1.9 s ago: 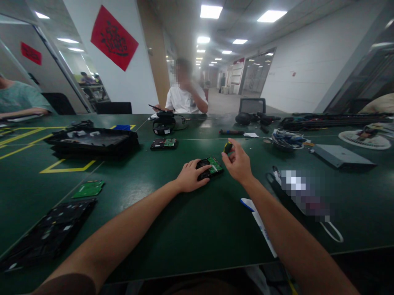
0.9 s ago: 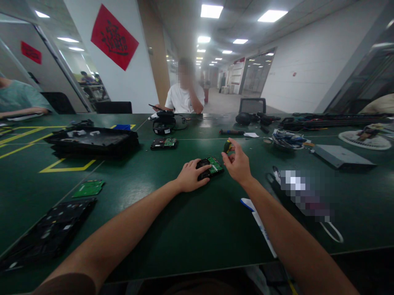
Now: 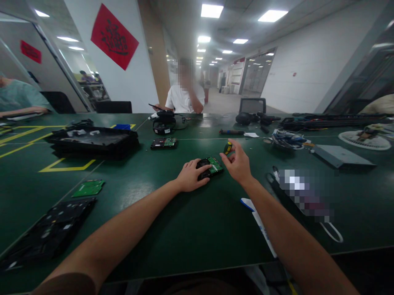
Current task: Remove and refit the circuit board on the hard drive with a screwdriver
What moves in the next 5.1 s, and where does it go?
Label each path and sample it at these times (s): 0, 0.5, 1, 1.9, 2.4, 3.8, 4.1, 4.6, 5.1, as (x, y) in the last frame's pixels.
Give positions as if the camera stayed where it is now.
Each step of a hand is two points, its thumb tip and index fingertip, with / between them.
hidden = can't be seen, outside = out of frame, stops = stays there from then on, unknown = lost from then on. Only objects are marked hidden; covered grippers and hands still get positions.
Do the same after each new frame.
yellow and black screwdriver: (227, 149) (227, 149) (227, 149) (237, 150) (229, 162) hidden (226, 164) (226, 164) (230, 158)
right hand: (223, 154)/(229, 139) (224, 154)/(229, 139) (223, 154)/(230, 138) (234, 151)/(236, 139) (227, 163)/(226, 157) (228, 162)/(227, 163) (220, 165)/(219, 165) (221, 164)/(220, 164) (227, 158)/(225, 153)

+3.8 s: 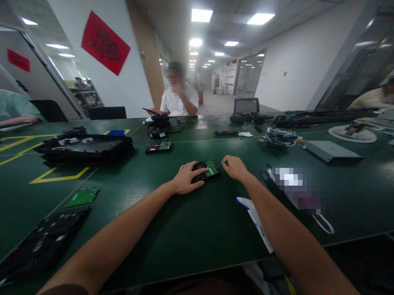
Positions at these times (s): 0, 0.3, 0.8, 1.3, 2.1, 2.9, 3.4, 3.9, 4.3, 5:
yellow and black screwdriver: hidden (221, 164) (221, 164) (225, 158) (229, 150) (228, 150) (227, 149) (221, 151) stops
right hand: (223, 162)/(223, 163) (216, 165)/(215, 165) (217, 164)/(215, 164) (222, 158)/(220, 153) (226, 149)/(226, 142) (226, 153)/(229, 139) (225, 154)/(229, 138) (218, 155)/(224, 139) stops

